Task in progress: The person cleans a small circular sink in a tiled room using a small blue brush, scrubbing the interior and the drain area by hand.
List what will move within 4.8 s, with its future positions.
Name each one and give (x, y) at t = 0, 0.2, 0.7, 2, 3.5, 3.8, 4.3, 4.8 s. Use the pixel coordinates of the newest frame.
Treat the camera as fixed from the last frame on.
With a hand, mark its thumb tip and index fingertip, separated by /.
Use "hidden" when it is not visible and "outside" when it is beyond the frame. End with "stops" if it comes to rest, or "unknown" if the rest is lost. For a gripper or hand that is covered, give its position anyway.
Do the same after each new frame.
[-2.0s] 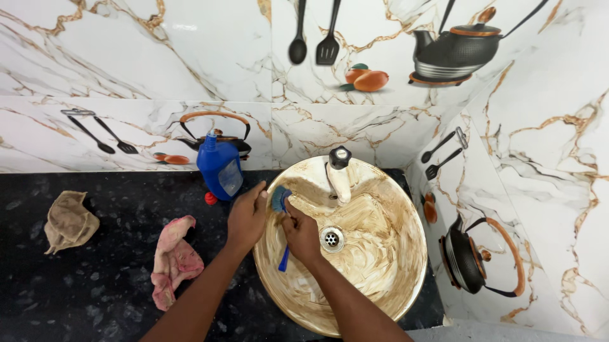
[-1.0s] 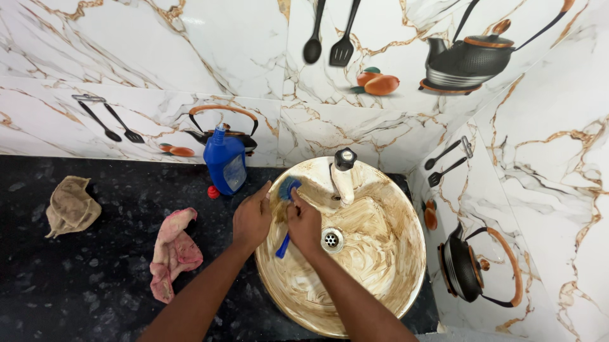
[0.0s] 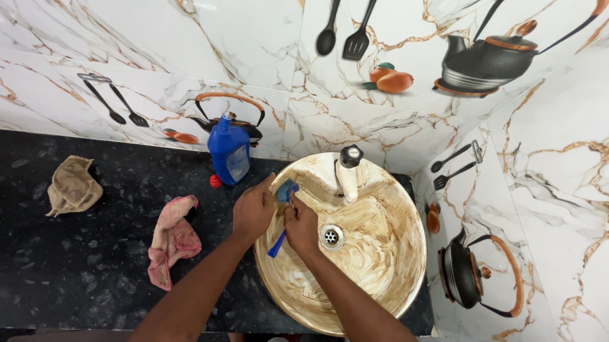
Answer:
small blue scrub brush: (287, 211) (294, 204) (284, 227) (288, 215) (289, 213) (290, 208) stops
left hand: (269, 189)/(273, 174) (269, 190)/(272, 175) (269, 188)/(273, 175) (262, 181)/(270, 179) stops
right hand: (288, 207)/(289, 194) (295, 198)/(299, 183) (282, 225)/(274, 217) (287, 211)/(284, 193) (284, 215)/(279, 195) (291, 205)/(288, 188) (294, 204)/(296, 186) (291, 203)/(290, 185)

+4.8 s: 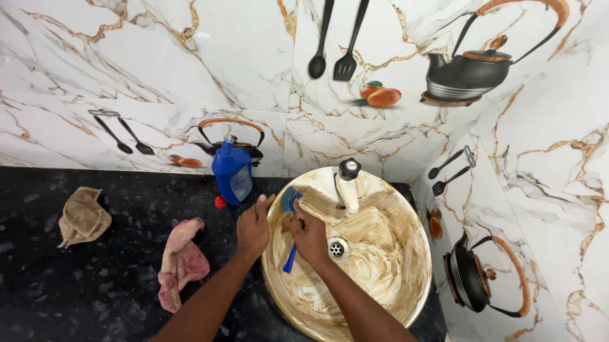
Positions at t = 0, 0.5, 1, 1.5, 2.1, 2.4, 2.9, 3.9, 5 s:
small blue scrub brush: (296, 219) (294, 230) (299, 239) (309, 226) (313, 219) (306, 227) (304, 231) (318, 216) (315, 231)
left hand: (262, 196)/(273, 198) (270, 198)/(271, 201) stops
right hand: (294, 216)/(292, 198) (294, 231)/(287, 218) (295, 234)/(294, 223) (308, 230)/(306, 215) (314, 226)/(310, 215) (309, 231)/(301, 225) (303, 234)/(299, 225) (319, 224)/(318, 211) (319, 233)/(313, 224)

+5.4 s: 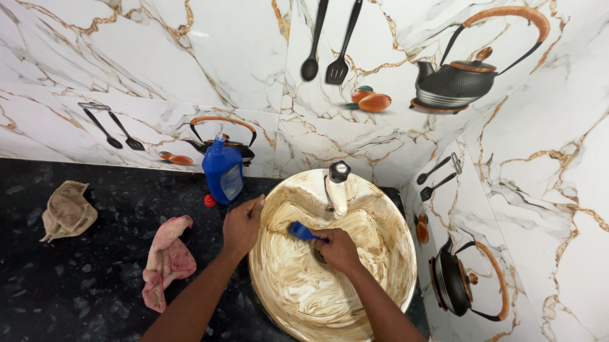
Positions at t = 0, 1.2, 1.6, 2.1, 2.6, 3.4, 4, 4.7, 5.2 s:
small blue scrub brush: (314, 237) (327, 235) (341, 233) (345, 237) (353, 235) (340, 241) (349, 249) (315, 235) (327, 242)
left hand: (263, 202)/(262, 198) (264, 204)/(263, 199) (262, 203)/(262, 199) (263, 204)/(262, 200) (263, 203)/(262, 198) (261, 202)/(261, 197) (307, 236)/(307, 228) (310, 235)/(309, 237) (318, 240)/(318, 247)
right hand: (316, 240)/(313, 230) (326, 239)/(326, 231) (339, 240)/(339, 230) (342, 242)/(341, 234) (352, 243)/(348, 235) (341, 242)/(337, 234) (354, 256)/(354, 243) (407, 228)/(407, 226) (405, 209)/(408, 208)

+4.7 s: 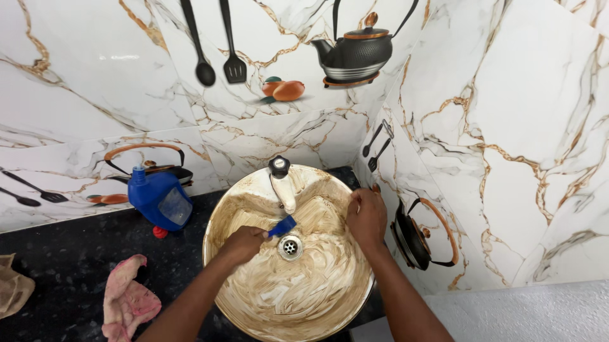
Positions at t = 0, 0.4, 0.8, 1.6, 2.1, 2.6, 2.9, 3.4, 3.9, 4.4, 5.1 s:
small blue scrub brush: (272, 233) (287, 236) (291, 235) (288, 225) (291, 221) (310, 225) (304, 226) (297, 225) (308, 227) (304, 214) (314, 214)
left hand: (267, 234)/(267, 236) (276, 237)/(280, 243) (284, 236)/(286, 241) (284, 227)/(284, 231) (287, 224)/(284, 226) (304, 225)/(304, 231) (300, 227)/(298, 231) (294, 227)/(290, 232) (304, 227)/(303, 232) (300, 218)/(299, 219) (311, 216)/(310, 220)
right hand: (354, 201)/(354, 199) (349, 183)/(352, 181) (347, 178)/(348, 176) (348, 178)/(348, 177) (338, 186)/(347, 190) (340, 187)/(352, 200) (341, 185)/(352, 199) (348, 239)/(356, 261) (344, 199)/(353, 209) (339, 196)/(348, 203) (347, 191)/(355, 203)

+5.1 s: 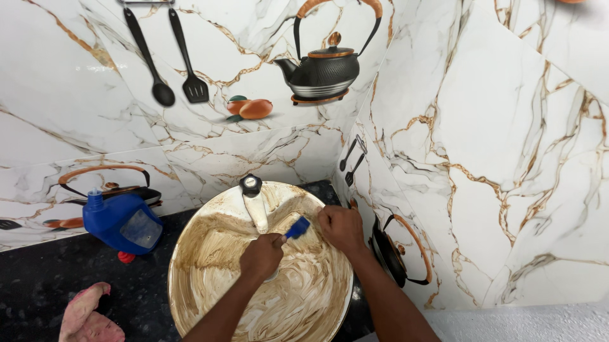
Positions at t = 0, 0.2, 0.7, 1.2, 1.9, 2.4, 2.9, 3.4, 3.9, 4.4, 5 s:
small blue scrub brush: (288, 236) (290, 230) (304, 242) (284, 229) (281, 230) (273, 255) (277, 265) (273, 255) (272, 252) stops
left hand: (285, 239)/(285, 242) (287, 235)/(287, 237) (300, 247)/(300, 252) (278, 234)/(278, 233) (278, 236)/(275, 235) (261, 275)/(262, 275) (283, 290)/(276, 294) (260, 188)/(261, 173) (252, 192)/(257, 183) (257, 190)/(252, 185) (257, 192)/(251, 187)
right hand: (320, 212)/(329, 224) (327, 203)/(335, 219) (328, 202)/(335, 217) (328, 202)/(335, 218) (323, 205)/(333, 221) (307, 236)/(316, 248) (277, 258)/(280, 271) (278, 250)/(273, 257) (276, 250)/(266, 252) stops

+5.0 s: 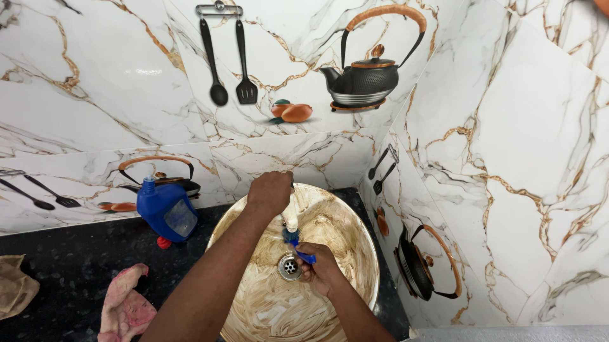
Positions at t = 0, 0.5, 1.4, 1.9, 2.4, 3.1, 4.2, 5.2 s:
small blue scrub brush: (297, 248) (297, 247) (301, 249) (309, 252) (299, 252) (292, 255) (300, 251) (296, 244)
right hand: (300, 248)/(291, 249) (300, 242)/(292, 245) (303, 247)/(293, 246) (310, 248)/(303, 249) (302, 248)/(291, 251) (292, 250)/(296, 257) (300, 249)/(305, 253) (302, 243)/(297, 249)

